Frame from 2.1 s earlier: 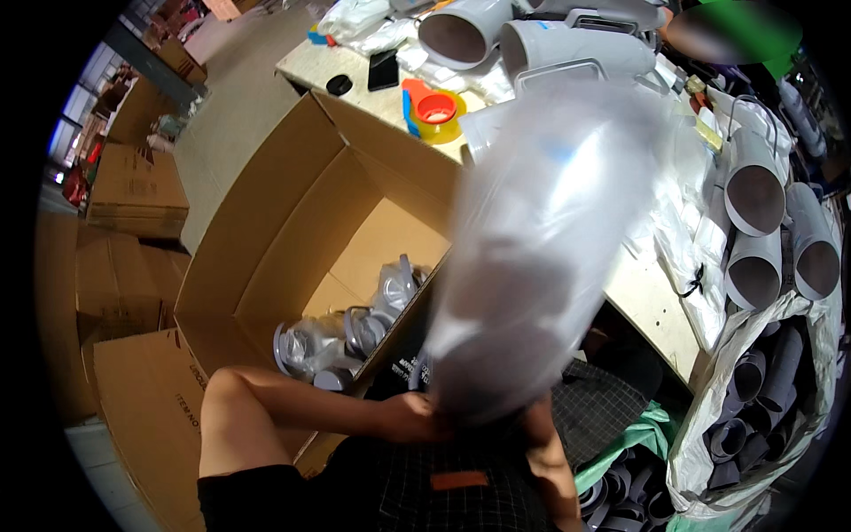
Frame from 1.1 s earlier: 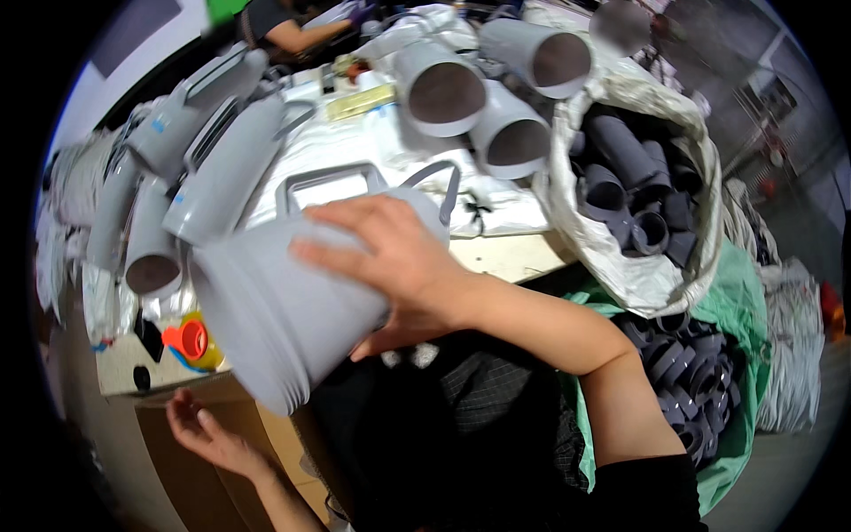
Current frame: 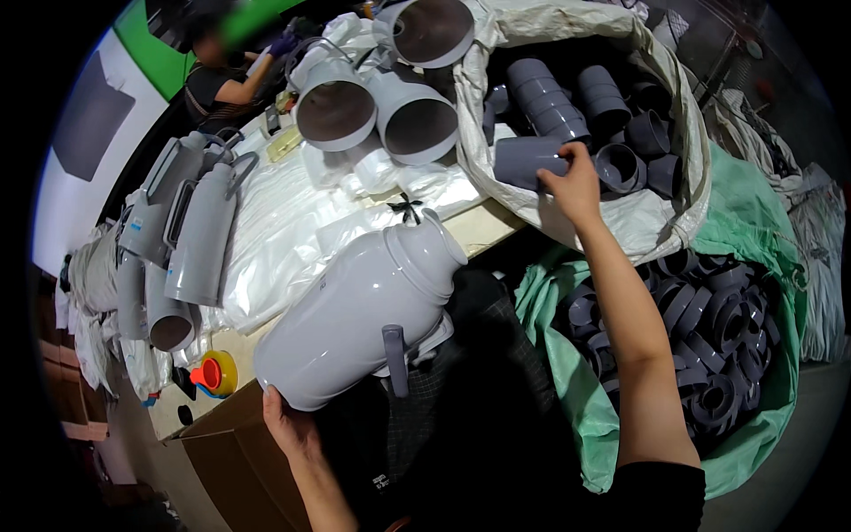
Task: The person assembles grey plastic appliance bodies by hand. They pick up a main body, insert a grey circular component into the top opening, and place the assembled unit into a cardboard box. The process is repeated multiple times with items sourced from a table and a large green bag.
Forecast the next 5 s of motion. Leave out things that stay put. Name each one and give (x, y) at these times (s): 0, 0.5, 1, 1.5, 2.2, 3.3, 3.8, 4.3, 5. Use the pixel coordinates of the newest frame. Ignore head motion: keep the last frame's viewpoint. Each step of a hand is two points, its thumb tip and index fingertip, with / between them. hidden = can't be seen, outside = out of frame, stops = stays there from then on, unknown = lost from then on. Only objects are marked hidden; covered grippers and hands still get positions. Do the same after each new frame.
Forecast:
grey flask body: (356, 317) (350, 322) (344, 357) (404, 364) (396, 412) (400, 389) (437, 375) (427, 362) (445, 367)
dark grey cup cap: (535, 162) (559, 171) (485, 334) hidden hidden hidden hidden hidden hidden
dark grey base ring: hidden hidden hidden (700, 313) (378, 315) (394, 299) (512, 316) (511, 316) (496, 296)
clear plastic bag: hidden hidden hidden hidden hidden hidden hidden (292, 287) (287, 256)
left hand: (267, 389)/(274, 367) (263, 398)/(270, 376) (239, 389)/(252, 370) (310, 301)/(322, 329) (321, 371)/(320, 275) (320, 274)/(361, 292) (337, 335)/(356, 341) (308, 264)/(305, 270) (300, 264)/(309, 270)
right hand: (540, 174)/(560, 155) (561, 176)/(578, 154) (512, 347)/(506, 293) (691, 305)/(713, 315) (454, 336)/(440, 244) (405, 337)/(428, 282) (551, 271)/(539, 292) (504, 224)/(490, 242) (379, 292)/(382, 293)

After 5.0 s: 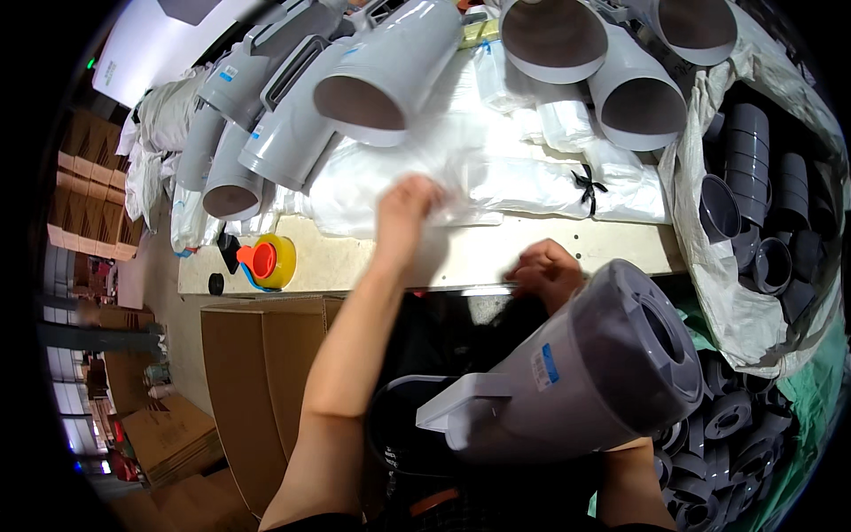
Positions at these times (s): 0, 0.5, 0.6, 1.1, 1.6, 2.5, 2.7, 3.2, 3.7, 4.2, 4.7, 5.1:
grey flask body: (545, 386) (557, 383) (565, 383) (493, 327) (275, 438) hidden hidden hidden hidden hidden (328, 454) (328, 454)
grey flask body: (390, 72) (390, 72) (390, 72) (390, 72) (390, 72) (394, 246) (302, 240) (348, 258) (435, 343) (379, 385) (556, 371) (528, 371)
dark grey cup cap: (718, 207) (718, 207) (718, 207) (718, 207) (718, 207) (718, 207) (718, 199) (586, 275) (601, 369) hidden hidden hidden
dark grey base ring: (638, 346) (646, 334) (668, 344) (471, 204) hidden hidden hidden hidden hidden hidden hidden hidden
clear plastic bag: (419, 173) (503, 247) (513, 226) (495, 283) (279, 437) hidden hidden hidden hidden hidden (330, 452) (330, 452)
left hand: (433, 190)/(440, 202) (503, 367)/(509, 367) (539, 347)/(538, 330) (434, 493)/(439, 485) (265, 451)/(266, 439) (352, 350)/(360, 335) (269, 359)/(266, 348) (234, 368)/(243, 327) (298, 351)/(323, 329) (283, 375)/(286, 335) (541, 395)/(525, 222) (492, 419)/(439, 284)
right hand: (517, 270)/(518, 270) (616, 263)/(622, 245) (640, 254)/(650, 236) (530, 422)/(541, 393) (317, 423)/(320, 385) (420, 316)/(418, 262) (708, 232)/(710, 216) (620, 283)/(614, 246) (652, 471)/(685, 336) (670, 385)/(673, 373) (727, 378)/(773, 341) (518, 446)/(586, 341)

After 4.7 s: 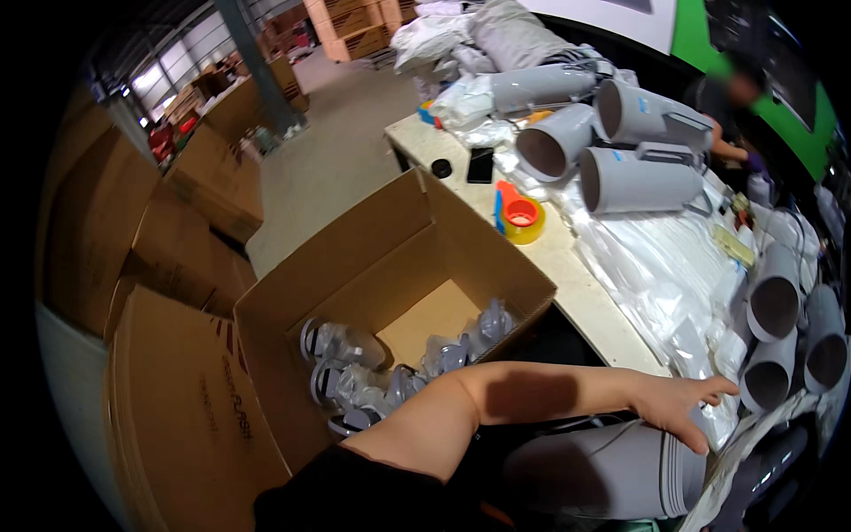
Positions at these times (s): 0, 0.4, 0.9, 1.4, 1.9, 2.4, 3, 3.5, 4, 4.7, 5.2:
grey flask body: (605, 472) (594, 456) (585, 461) (584, 455) (597, 468) (581, 496) (593, 494) (591, 487) (578, 489) (519, 321) (389, 344)
dark grey base ring: hidden (700, 412) (686, 441) (687, 419) (690, 450) (664, 518) (679, 509) (660, 509) (672, 508) hidden hidden
clear plastic bag: hidden hidden hidden hidden hidden hidden (654, 278) (677, 322) (689, 405) (527, 289) (386, 348)
left hand: (687, 453)/(733, 382) (682, 442)/(711, 371) (655, 464)/(696, 406) (700, 382)/(687, 382) (706, 403)/(685, 419) (642, 406)/(618, 436) (651, 304)/(648, 304) (680, 344)/(673, 356) (688, 436)/(685, 435) (486, 472)/(499, 462) (361, 322)/(373, 320)
right hand: outside (673, 466)/(722, 441) (661, 471)/(719, 462) (667, 420)/(703, 413) (674, 482)/(698, 478) (716, 506)/(699, 506) (713, 456)/(701, 437) (651, 400)/(663, 392) (691, 451)/(691, 438) (544, 393)/(535, 373) (594, 377)/(602, 365)

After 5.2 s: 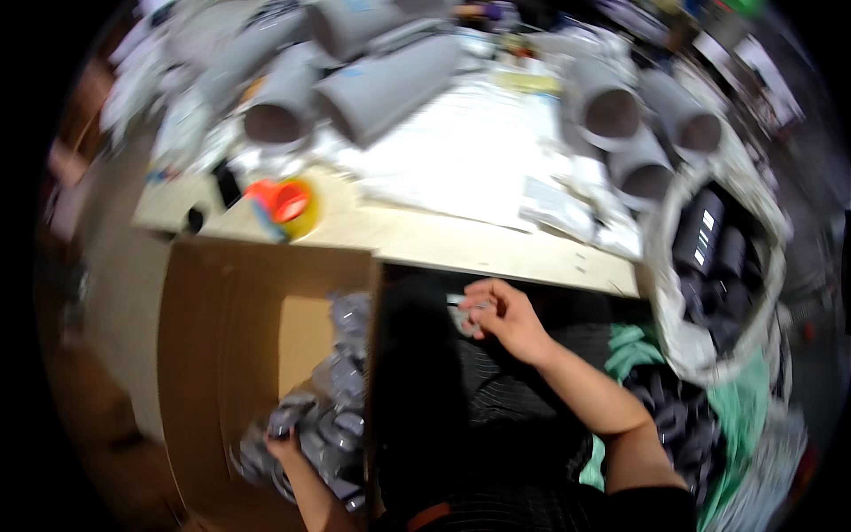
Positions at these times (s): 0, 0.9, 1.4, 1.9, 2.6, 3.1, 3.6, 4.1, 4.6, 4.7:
grey flask body: (388, 88) (462, 141) (430, 197) (433, 266) (600, 358) (657, 346) (648, 375) (613, 385) (585, 375) (590, 358)
dark grey cup cap: hidden (694, 289) (619, 355) (623, 324) hidden hidden hidden hidden hidden hidden
dark grey base ring: hidden hidden hidden hidden (637, 410) (686, 318) (662, 308) (630, 312) (640, 306) (642, 321)
left hand: (264, 423)/(269, 410) (455, 211)/(436, 192) (328, 267)/(318, 253) (275, 321)/(281, 290) (618, 267)/(587, 293) (686, 314)/(643, 235) (681, 336)/(613, 231) (612, 359)/(632, 295) (632, 278)/(623, 277) (562, 274)/(566, 269)
right hand: (477, 310)/(474, 291) (688, 301)/(716, 265) (624, 343)/(637, 338) (643, 320)/(637, 293) (617, 409)/(622, 407) (674, 357)/(709, 336) (711, 357)/(670, 283) (606, 368)/(663, 316) (625, 332)/(653, 309) (670, 349)/(676, 341)

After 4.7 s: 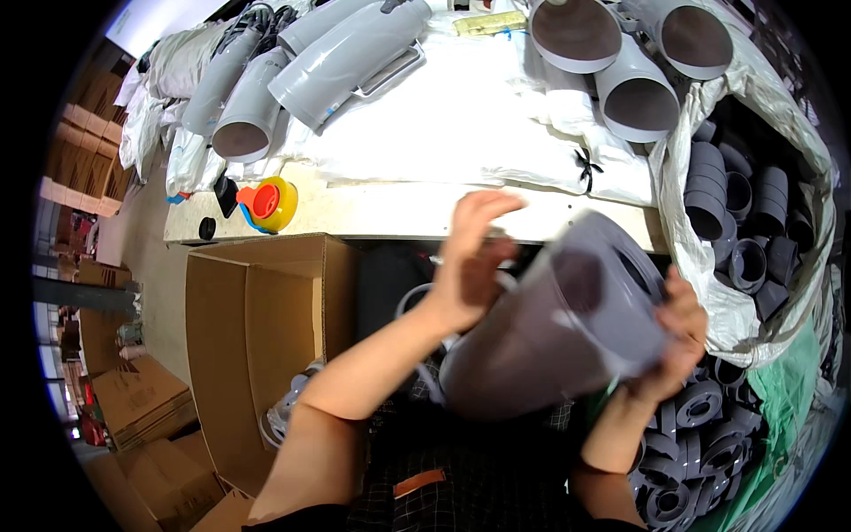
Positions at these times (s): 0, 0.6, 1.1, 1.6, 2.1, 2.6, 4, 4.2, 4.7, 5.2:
grey flask body: (532, 339) (545, 367) (540, 357) (518, 364) (518, 361) (544, 340) (303, 376) (283, 363) hidden hidden
grey flask body: hidden hidden hidden hidden hidden hidden (413, 119) (442, 107) (352, 231) (460, 218)
dark grey cup cap: hidden hidden hidden hidden hidden hidden hidden hidden (740, 243) (715, 215)
dark grey base ring: (612, 293) (645, 339) (625, 341) (607, 343) (618, 336) (642, 298) hidden hidden hidden hidden
clear plastic bag: hidden (416, 125) (474, 160) (493, 181) (455, 156) (546, 195) (305, 375) (286, 363) hidden hidden
left hand: (498, 234)/(509, 226) (437, 152)/(434, 153) (502, 187)/(512, 208) (514, 207)/(525, 208) (519, 238)/(510, 232) (495, 232)/(503, 214) (275, 390)/(284, 387) (260, 332)/(268, 324) (248, 328)/(244, 300) (315, 278)/(336, 249)
right hand: (651, 336)/(664, 324) (688, 260)/(666, 265) (548, 229)/(552, 225) (563, 249)/(574, 241) (564, 255)/(578, 245) (584, 243)/(601, 233) (443, 238)/(455, 190) (449, 163)/(445, 121) (531, 241)/(606, 173) (701, 199)/(729, 211)

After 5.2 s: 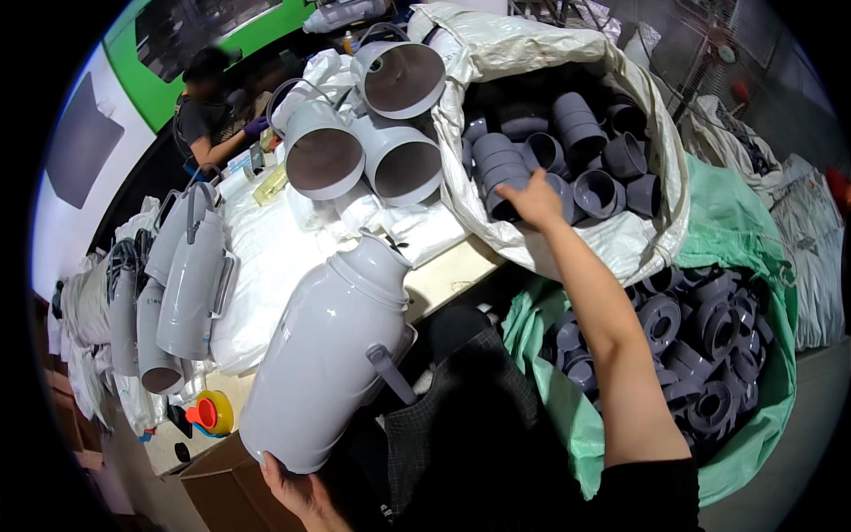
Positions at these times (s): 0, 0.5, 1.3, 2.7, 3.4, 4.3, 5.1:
grey flask body: (328, 356) (341, 363) (371, 428) (352, 460) (423, 428) (410, 412) (405, 448)
dark grey base ring: hidden hidden hidden (332, 377) (503, 355) (462, 345) (394, 369)
clear plastic bag: hidden hidden hidden hidden hidden (272, 321) (278, 290)
left hand: (259, 454)/(262, 429) (271, 452)/(271, 428) (231, 406)/(252, 406) (372, 437)/(289, 373) (351, 431)/(359, 434) (328, 323)/(349, 334) (313, 338)/(312, 333)
right hand: (500, 190)/(538, 172) (510, 222)/(540, 191) (691, 351)/(702, 340) (375, 446)/(371, 340) (574, 293)/(549, 308) (353, 350)/(353, 331) (373, 349)/(380, 342)

